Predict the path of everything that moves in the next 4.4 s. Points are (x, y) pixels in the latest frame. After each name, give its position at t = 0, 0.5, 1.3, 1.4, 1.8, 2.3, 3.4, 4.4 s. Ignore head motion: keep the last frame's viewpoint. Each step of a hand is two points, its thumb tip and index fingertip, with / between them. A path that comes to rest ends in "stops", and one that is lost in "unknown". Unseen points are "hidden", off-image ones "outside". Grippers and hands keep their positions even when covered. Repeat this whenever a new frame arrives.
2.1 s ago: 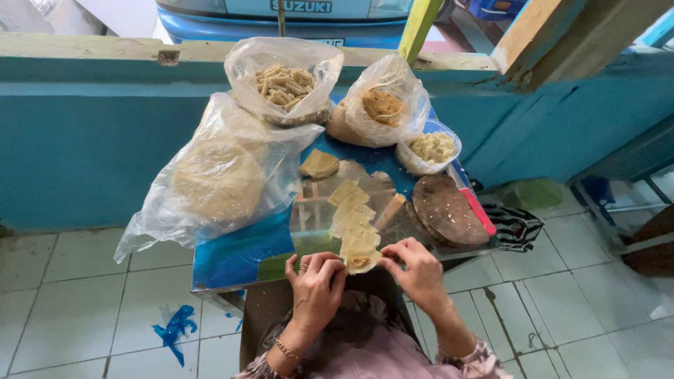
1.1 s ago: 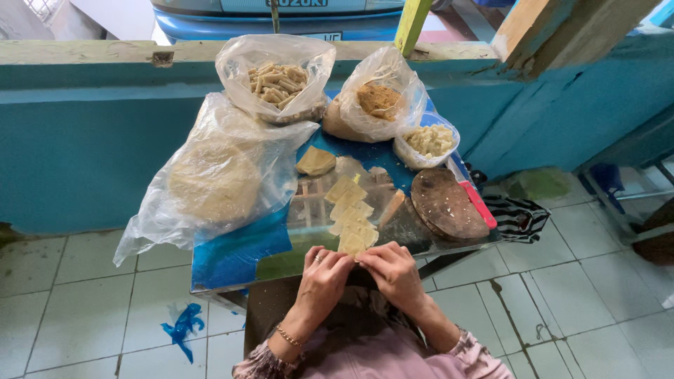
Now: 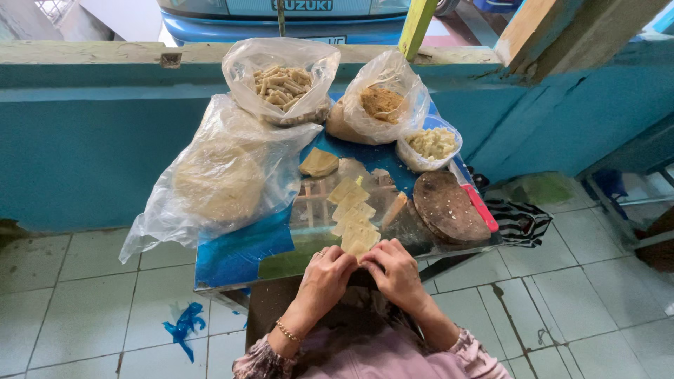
small white plastic spoon: (388, 114) (388, 114) (388, 114) (388, 114) (388, 114) (388, 114) (387, 116) (405, 113)
left hand: (355, 266)/(352, 264) (355, 265)/(353, 264) (349, 271)/(352, 265) (345, 270)/(351, 264) (353, 273)/(348, 259) (351, 270)/(355, 259) (284, 85)/(271, 44) (335, 168)/(335, 156)
right hand: (366, 262)/(366, 259) (363, 265)/(365, 258) (364, 265)/(364, 259) (363, 265)/(365, 257) (364, 266)/(363, 260) (367, 263)/(367, 256) (389, 114)/(389, 115) (413, 107)/(411, 108)

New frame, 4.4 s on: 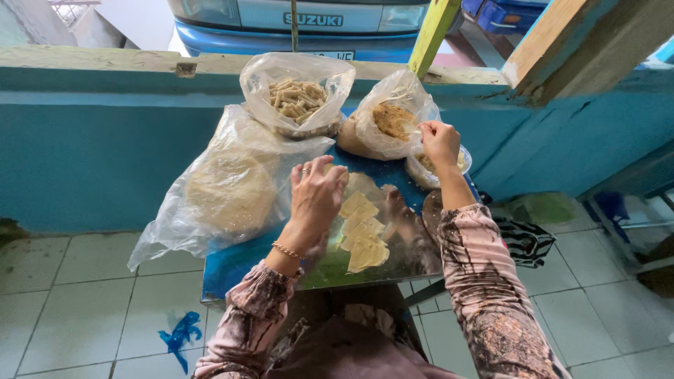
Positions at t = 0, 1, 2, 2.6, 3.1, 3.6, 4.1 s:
small white plastic spoon: (413, 130) (376, 244) (406, 129) (395, 131) stops
thin pale yellow pastry wrapper: (368, 255) (370, 252) (367, 252) (364, 253) (365, 254) (365, 260) (361, 267)
left hand: (343, 182)/(343, 169) (356, 270)/(367, 252) (350, 267)/(344, 264) (350, 262)/(345, 259) (356, 262)/(350, 259) (355, 267)/(358, 264) (350, 278)/(352, 277)
right hand: (421, 123)/(419, 124) (392, 240)/(387, 235) (407, 125)/(409, 124) (382, 252)/(387, 247) (378, 259)/(378, 250) (373, 268)/(372, 252) (366, 279)/(366, 273)

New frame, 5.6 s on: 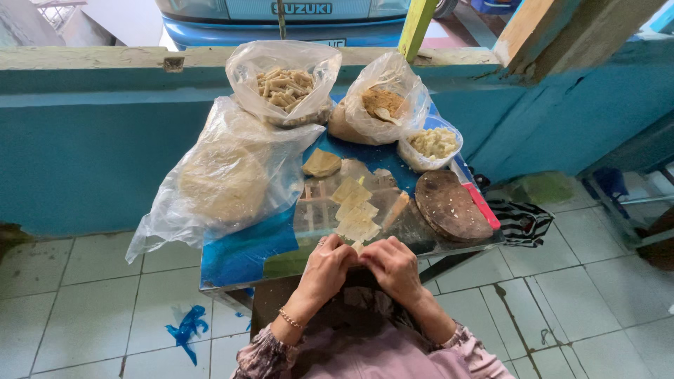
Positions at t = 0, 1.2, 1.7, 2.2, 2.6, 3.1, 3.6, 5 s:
small white plastic spoon: (386, 116) (386, 116) (386, 116) (386, 116) (385, 114) (390, 114) (397, 120) (402, 128)
thin pale yellow pastry wrapper: (358, 249) (357, 250) (353, 251) (341, 206) hidden hidden hidden hidden
left hand: (355, 258)/(353, 257) (346, 255)/(345, 256) (347, 255)/(345, 255) (333, 212)/(336, 208) (328, 148)/(330, 142) (348, 243)/(349, 239) (346, 237)/(346, 232) (338, 230)/(337, 227)
right hand: (364, 257)/(366, 253) (366, 257)/(367, 248) (364, 256)/(363, 250) (377, 219)/(375, 205) (390, 108)/(399, 109) (389, 110)/(395, 111) (406, 120)/(406, 126) (416, 128)/(421, 136)

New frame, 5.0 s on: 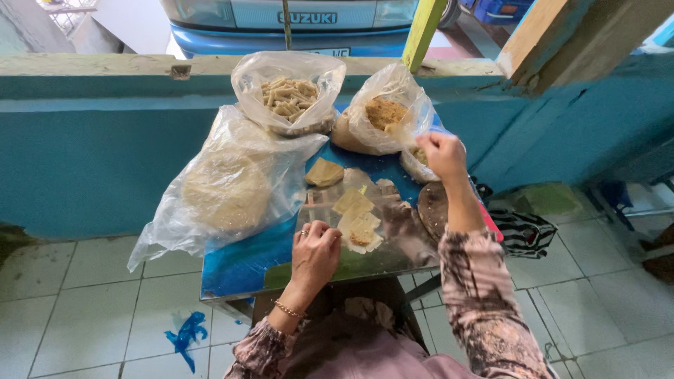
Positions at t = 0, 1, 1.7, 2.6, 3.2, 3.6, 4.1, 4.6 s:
small white plastic spoon: (405, 138) (396, 125) stops
left hand: (339, 239)/(338, 235) (346, 239)/(341, 237) (350, 245)/(352, 242) (351, 259)/(353, 255) (356, 249)/(351, 245) (358, 253)/(358, 252) (357, 256)/(356, 255) (354, 247)/(348, 248)
right hand: (419, 138)/(424, 146) (376, 239)/(379, 236) (363, 248)/(360, 235) (367, 258)/(366, 254) (365, 257)/(366, 253) stops

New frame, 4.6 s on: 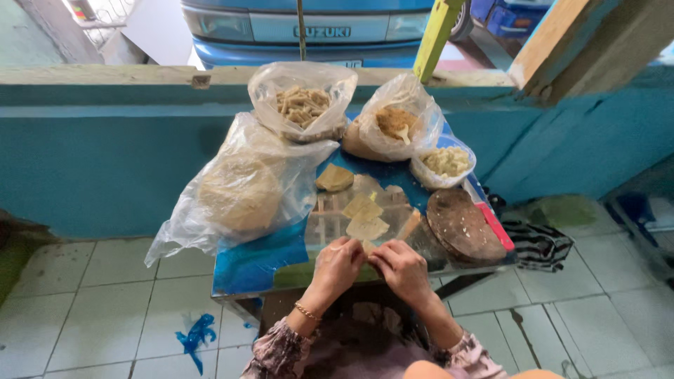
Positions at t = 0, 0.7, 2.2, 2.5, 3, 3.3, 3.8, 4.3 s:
small white plastic spoon: (403, 134) (403, 134) (406, 132) (400, 128) (399, 167) (379, 221) (376, 218) (396, 179)
left hand: (362, 253)/(357, 254) (365, 260)/(361, 260) (361, 247)/(360, 244) (357, 249)/(356, 247) (351, 223)/(353, 218) (353, 237)/(367, 224) (356, 241)/(368, 228) (348, 234)/(355, 217)
right hand: (372, 259)/(375, 254) (371, 268)/(374, 262) (409, 133)/(417, 131) (406, 121)/(408, 125) (416, 166)/(416, 165) (390, 214)/(389, 212) (390, 215)/(388, 212) (411, 177)/(409, 174)

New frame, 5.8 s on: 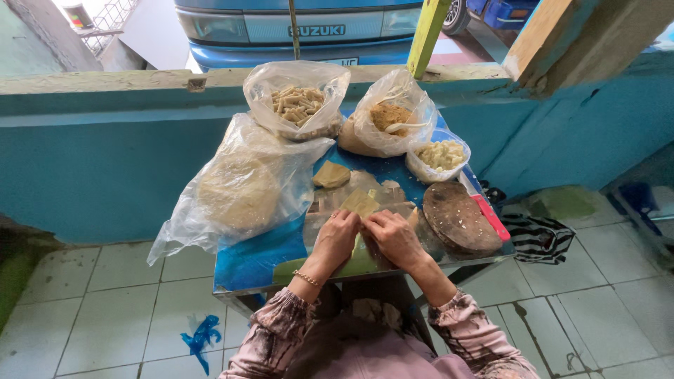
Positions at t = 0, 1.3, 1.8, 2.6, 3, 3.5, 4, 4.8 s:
small white plastic spoon: (399, 127) (399, 127) (399, 127) (399, 127) (399, 127) (399, 127) (406, 124) (413, 121)
thin pale yellow pastry wrapper: (361, 222) (362, 220) (365, 237) (365, 235) (367, 233) (364, 226) (349, 82) hidden
left hand: (356, 227)/(356, 226) (356, 214)/(355, 211) (366, 255)/(363, 253) (363, 244)/(360, 247) (363, 242)/(359, 239) (345, 225)/(348, 222) (352, 218)/(354, 215) (350, 224)/(354, 216)
right hand: (366, 235)/(366, 223) (368, 225)/(368, 221) (371, 250)/(374, 247) (371, 244)/(370, 239) (372, 244)/(371, 236) (365, 234)/(364, 218) (354, 89)/(353, 79) (415, 115)/(414, 116)

